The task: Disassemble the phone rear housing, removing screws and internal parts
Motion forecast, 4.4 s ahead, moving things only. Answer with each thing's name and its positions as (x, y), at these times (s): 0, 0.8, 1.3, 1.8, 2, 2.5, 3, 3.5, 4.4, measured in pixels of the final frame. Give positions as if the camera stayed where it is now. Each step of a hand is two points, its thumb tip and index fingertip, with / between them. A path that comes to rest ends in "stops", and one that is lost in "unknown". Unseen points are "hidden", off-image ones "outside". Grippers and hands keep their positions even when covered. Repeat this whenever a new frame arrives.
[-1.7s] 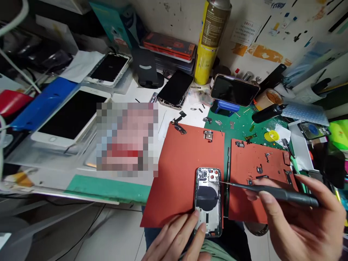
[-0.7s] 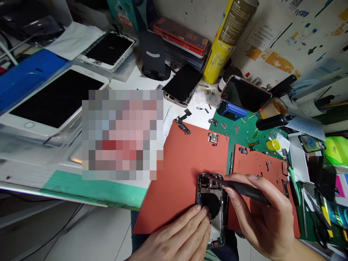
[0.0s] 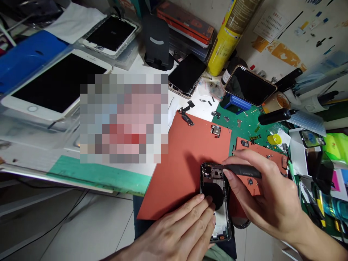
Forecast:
dark gray precision screwdriver: (239, 170) (231, 173) (231, 172) (238, 173) (254, 172) (277, 186) (312, 204) (318, 219) (325, 227)
left hand: (210, 236)/(215, 219) (201, 232)/(212, 217) (203, 233)/(214, 218) (202, 235)/(214, 219) (205, 234)/(214, 219) (223, 187)/(228, 184) (258, 178)/(255, 182) (262, 151)/(253, 154) (269, 151)/(259, 156)
right hand: (233, 175)/(231, 155) (227, 176)/(225, 178) (227, 176)/(226, 174) (227, 175)/(230, 170) (240, 172)/(250, 169) (282, 182)/(284, 176) (318, 204)/(316, 197) (326, 217)/(324, 215) (333, 225)/(330, 224)

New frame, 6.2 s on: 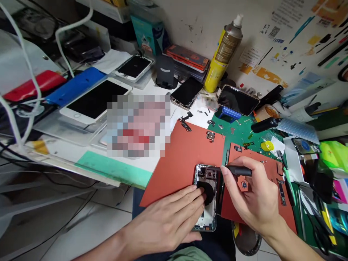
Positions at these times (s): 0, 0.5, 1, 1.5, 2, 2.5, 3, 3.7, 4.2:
dark gray precision screwdriver: (237, 170) (230, 166) (217, 163) (208, 158) (213, 160) (212, 161) (212, 162) (227, 164) (244, 172)
left hand: (204, 233)/(206, 206) (201, 228)/(205, 205) (200, 228)/(205, 205) (200, 227)/(204, 204) (200, 230)/(204, 205) (202, 230)/(205, 205) (201, 230)/(207, 206) (202, 230)/(205, 207) (195, 200)/(201, 194)
right hand: (227, 170)/(234, 165) (219, 165)/(224, 161) (210, 164)/(212, 162) (206, 162)/(206, 161) (205, 161)/(208, 162) (208, 164)/(209, 161) (209, 167)/(211, 164) (221, 163)/(225, 163) (244, 166)/(250, 168)

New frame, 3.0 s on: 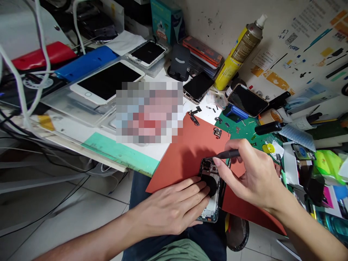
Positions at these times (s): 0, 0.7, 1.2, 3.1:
dark gray precision screwdriver: (225, 155) (238, 158) (251, 168) (292, 237)
left hand: (204, 219)/(211, 198) (205, 220)/(208, 199) (202, 190)/(210, 185) (258, 155)/(250, 158)
right hand: (221, 159)/(224, 156) (232, 157)/(237, 157) (252, 162)/(256, 165) (303, 232)/(295, 236)

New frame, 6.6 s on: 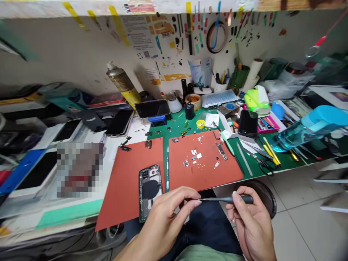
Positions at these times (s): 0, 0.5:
dark gray precision screwdriver: (227, 199) (265, 203)
left hand: (195, 200)/(199, 204) (215, 199)/(215, 211)
right hand: (233, 194)/(235, 193) (277, 201)/(276, 203)

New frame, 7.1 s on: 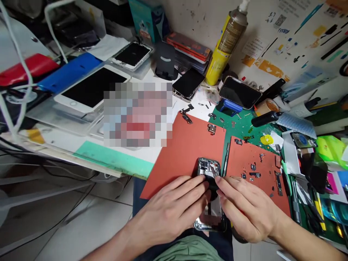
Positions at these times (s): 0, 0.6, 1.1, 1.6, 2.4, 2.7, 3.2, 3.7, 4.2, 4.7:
metal blade tool with red handle: (217, 178) (210, 181) (210, 182) (208, 183) (209, 183) (207, 181) (207, 178) (207, 177) stops
left hand: (198, 207)/(206, 200) (198, 204)/(206, 199) (198, 204)/(205, 199) (195, 201)/(206, 191) (193, 198)/(203, 202) (193, 197)/(201, 203) (195, 197)/(203, 203) (194, 202)/(203, 204) (194, 200)/(202, 201) (196, 201)/(199, 204)
right hand: (227, 205)/(219, 206) (217, 202)/(207, 198) (214, 206)/(205, 199) (205, 208)/(202, 198) (208, 205)/(203, 193) (207, 206)/(201, 194) (207, 200)/(204, 196) (207, 202)/(204, 195) (208, 199)/(204, 194) (206, 202)/(204, 195)

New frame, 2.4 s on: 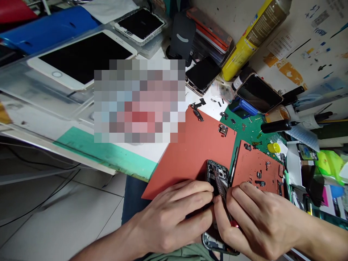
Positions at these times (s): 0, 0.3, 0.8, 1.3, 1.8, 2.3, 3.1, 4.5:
metal blade tool with red handle: (222, 193) (221, 191) (220, 188) (220, 187) stops
left hand: (205, 211)/(215, 216) (206, 210)/(215, 217) (208, 209)/(217, 217) (207, 215)/(217, 219) (208, 214)/(215, 215) (207, 213)/(210, 217) (207, 212)/(216, 215) (208, 215)/(209, 220)
right hand: (223, 220)/(215, 204) (222, 222)/(213, 205) (222, 215)/(216, 208) (222, 217)/(217, 207) (224, 215)/(217, 206) (221, 218)/(216, 207) (223, 217)/(219, 212) (219, 219)/(214, 207)

